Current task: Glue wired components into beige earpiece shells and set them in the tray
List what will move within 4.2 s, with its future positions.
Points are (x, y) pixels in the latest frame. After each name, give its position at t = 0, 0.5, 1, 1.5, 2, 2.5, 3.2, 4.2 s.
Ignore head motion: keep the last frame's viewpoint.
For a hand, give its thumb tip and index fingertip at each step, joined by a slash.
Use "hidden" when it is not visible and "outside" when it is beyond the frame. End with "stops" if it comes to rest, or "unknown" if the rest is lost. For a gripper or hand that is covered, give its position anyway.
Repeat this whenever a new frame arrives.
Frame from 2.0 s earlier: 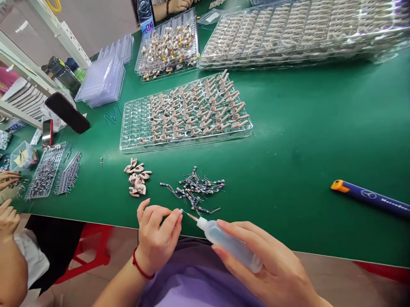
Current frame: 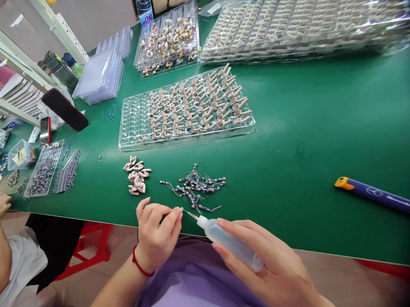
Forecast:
translucent glue bottle: (231, 244) (268, 215) (272, 209) stops
beige earpiece shell: (181, 210) (181, 210) (189, 232) (197, 248) (197, 244) (198, 243) (198, 241) (205, 249)
left hand: (177, 213)/(182, 211) (176, 213)/(181, 211) (185, 236)/(190, 231) (198, 244)/(201, 254) (201, 241)/(205, 254) (201, 241)/(203, 253) (203, 239)/(204, 249) (201, 252)/(207, 245)
right hand: (222, 241)/(217, 225) (257, 227)/(260, 202) unknown

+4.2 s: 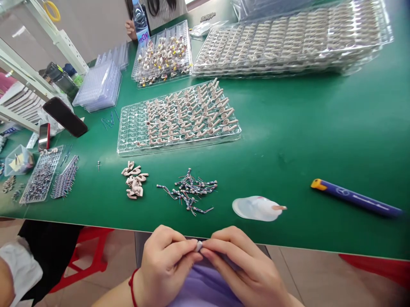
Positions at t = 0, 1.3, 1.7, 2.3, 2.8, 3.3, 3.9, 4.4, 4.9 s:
beige earpiece shell: (199, 246) (135, 145) (136, 146) (139, 141) stops
beige earpiece shell: hidden hidden hidden (135, 171) (148, 178) (162, 203) (190, 237) (189, 243) (183, 236)
small wired component: hidden (194, 212) (194, 212) (197, 214) (192, 210) (197, 215) (198, 236) (203, 245) (205, 240)
left hand: (196, 251)/(201, 244) (139, 145)/(136, 146) (138, 145)/(137, 150) (135, 167)/(134, 171) (151, 177)/(151, 182) (163, 204)/(170, 200) (201, 242)/(195, 231) (205, 253)/(201, 245) (179, 232)/(180, 234)
right hand: (211, 247)/(202, 249) (207, 225)/(199, 215) (207, 225)/(200, 215) (206, 220)/(199, 217) (198, 212)/(190, 205) (203, 219)/(190, 212) (202, 235)/(202, 234) (204, 245)/(209, 250) (215, 241)/(219, 247)

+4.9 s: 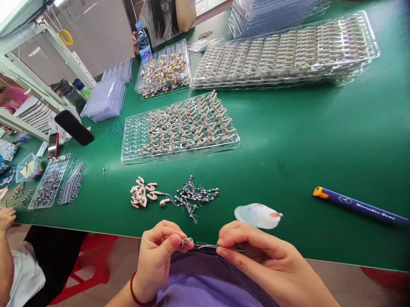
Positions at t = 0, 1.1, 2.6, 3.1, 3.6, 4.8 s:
beige earpiece shell: (186, 242) (191, 248) (192, 248) (201, 256) (202, 256) (203, 260)
small wired component: (208, 247) (205, 248) (208, 253) (210, 255) (211, 255) (211, 252)
left hand: (183, 238)/(184, 241) (197, 255)/(191, 247) (197, 258)/(191, 250) (206, 263)/(202, 256) (207, 266)/(203, 258) (208, 251)/(204, 258)
right hand: (218, 248)/(223, 255) (220, 253)/(217, 254) (234, 265)/(215, 265) (224, 255)/(218, 264) (225, 255)/(219, 263) (223, 251)/(216, 260)

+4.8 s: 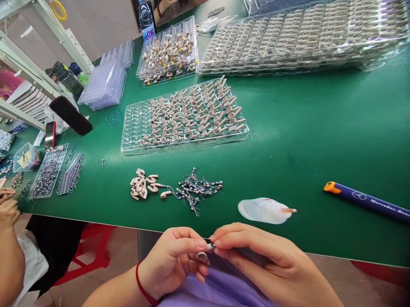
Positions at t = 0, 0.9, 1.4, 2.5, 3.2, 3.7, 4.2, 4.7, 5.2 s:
beige earpiece shell: (203, 252) (203, 252) (206, 258) (206, 256) (209, 248) (197, 248) (198, 242) (192, 238) (197, 243)
small wired component: (212, 245) (214, 245) (216, 251) (215, 249) (216, 245) (219, 248) (212, 246) (221, 242) (218, 244)
left hand: (209, 244)/(203, 250) (207, 242)/(202, 248) (211, 247)/(204, 253) (210, 245)/(205, 252) (214, 252)/(213, 250) (201, 248)/(202, 245) (202, 258)/(213, 252) (191, 236)/(194, 236) (199, 245)/(198, 243)
right hand: (224, 245)/(217, 253) (227, 250)/(222, 256) (221, 249)/(222, 259) (218, 251)/(219, 255) (227, 252)/(224, 256) (229, 251)/(233, 254) (218, 249)/(224, 250) (236, 248)/(234, 252) (240, 256)/(230, 256)

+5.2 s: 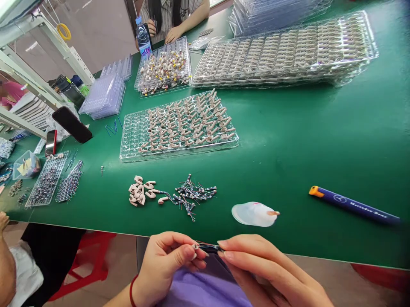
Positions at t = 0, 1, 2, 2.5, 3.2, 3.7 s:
beige earpiece shell: (194, 248) (195, 249) (202, 253) (199, 254) (205, 256) (205, 259)
small wired component: (213, 247) (213, 253) (208, 252) (207, 249) (208, 258) (207, 262)
left hand: (195, 249)/(195, 248) (196, 250)/(195, 250) (203, 249)/(203, 255) (202, 246)/(200, 254) (207, 258)/(204, 257) (206, 262)/(204, 262)
right hand: (234, 260)/(223, 258) (236, 266)/(223, 266) (215, 255)/(211, 256) (214, 251)/(207, 246) (217, 257)/(204, 257) (216, 262)/(202, 258)

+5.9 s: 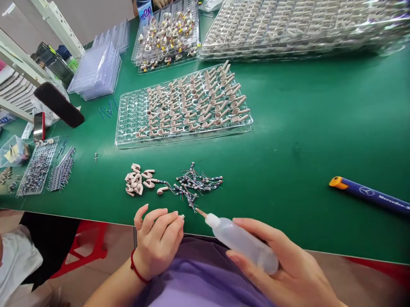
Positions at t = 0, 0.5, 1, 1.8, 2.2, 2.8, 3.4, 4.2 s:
translucent glue bottle: (243, 244) (239, 252) (238, 253) (245, 254) (262, 210) (262, 207) stops
beige earpiece shell: (182, 217) (182, 216) (182, 216) (182, 216) (188, 232) (193, 251) (190, 244) (191, 243)
left hand: (176, 220)/(185, 222) (179, 219)/(184, 221) (179, 219)/(184, 221) (179, 218)/(184, 222) (180, 233)/(188, 232) (196, 247)/(194, 254) (192, 239)/(195, 251) (194, 237)/(194, 246)
right hand: (233, 248)/(231, 222) (230, 250)/(225, 233) (228, 250)/(223, 233) (234, 252)/(232, 232) (250, 219)/(253, 196) (208, 253)/(197, 252) (204, 244)/(193, 248) (203, 242)/(195, 251)

